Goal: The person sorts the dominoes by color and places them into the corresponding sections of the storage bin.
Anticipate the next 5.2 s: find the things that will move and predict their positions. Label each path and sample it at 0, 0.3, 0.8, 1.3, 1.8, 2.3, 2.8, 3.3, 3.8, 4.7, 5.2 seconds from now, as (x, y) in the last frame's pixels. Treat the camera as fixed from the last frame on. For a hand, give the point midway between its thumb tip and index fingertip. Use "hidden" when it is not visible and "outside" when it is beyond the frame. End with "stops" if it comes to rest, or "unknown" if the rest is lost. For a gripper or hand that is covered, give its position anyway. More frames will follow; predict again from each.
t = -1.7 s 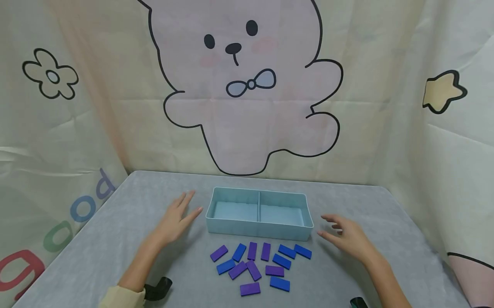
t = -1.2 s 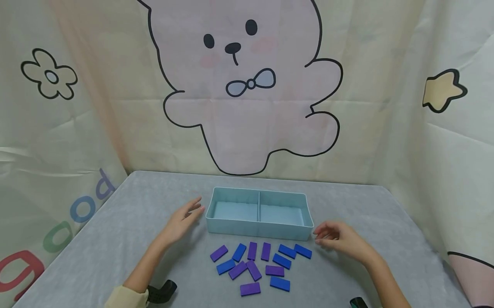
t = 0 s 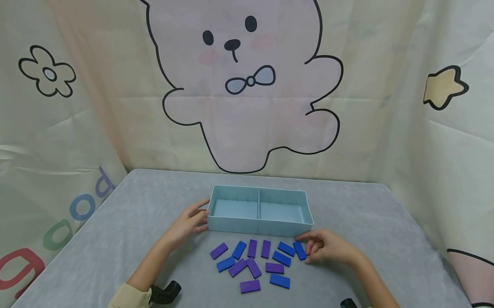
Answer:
blue domino: (300, 251) (300, 250) (300, 252) (300, 246) (290, 234) (277, 223) (263, 215) (251, 209) (241, 205) (225, 201) (221, 202)
right hand: (304, 253) (303, 254) (304, 255) (303, 249) (294, 238) (282, 226) (267, 219) (255, 212) (244, 208) (228, 203) (223, 204)

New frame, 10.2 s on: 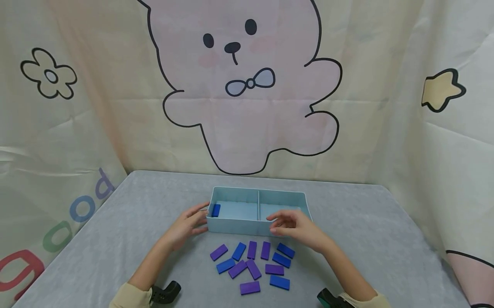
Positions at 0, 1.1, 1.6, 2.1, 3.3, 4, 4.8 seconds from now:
blue domino: (286, 251) (286, 251) (285, 252) (289, 258) (292, 259) (290, 253) (284, 246)
right hand: (273, 227) (285, 251) (289, 255) (289, 258) (292, 262) (291, 257) (285, 248)

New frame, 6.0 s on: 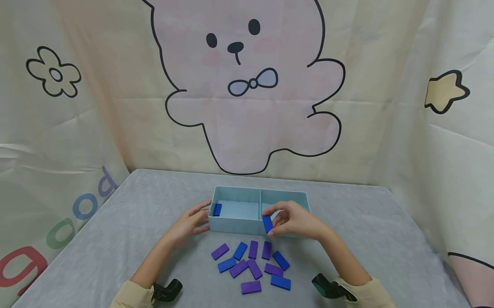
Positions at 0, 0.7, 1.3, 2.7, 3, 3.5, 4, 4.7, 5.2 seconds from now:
blue domino: (268, 224) (254, 213) (245, 205) (232, 202) (230, 203) (227, 205) (226, 207) stops
right hand: (269, 227) (254, 215) (245, 206) (232, 204) (230, 204) (228, 207) (227, 209) stops

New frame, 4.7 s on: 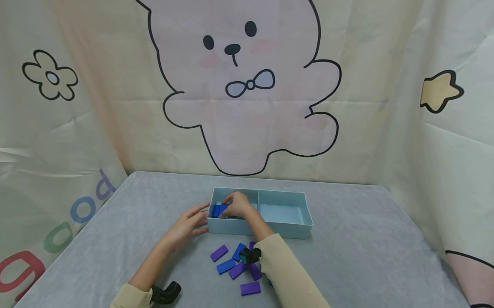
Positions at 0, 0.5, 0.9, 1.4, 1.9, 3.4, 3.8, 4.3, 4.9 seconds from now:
right hand: (223, 212) (223, 213) (223, 213) (223, 212) (225, 212) (236, 205) (243, 208) (253, 215) (268, 226)

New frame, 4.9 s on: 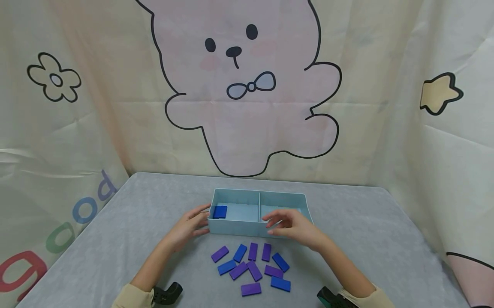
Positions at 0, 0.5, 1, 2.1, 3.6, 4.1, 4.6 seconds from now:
blue domino: (280, 263) (280, 263) (280, 263) (281, 263) (279, 255) (269, 242) (257, 225)
right hand: (269, 227) (279, 243) (280, 254) (284, 265) (280, 257) (271, 245) (258, 228)

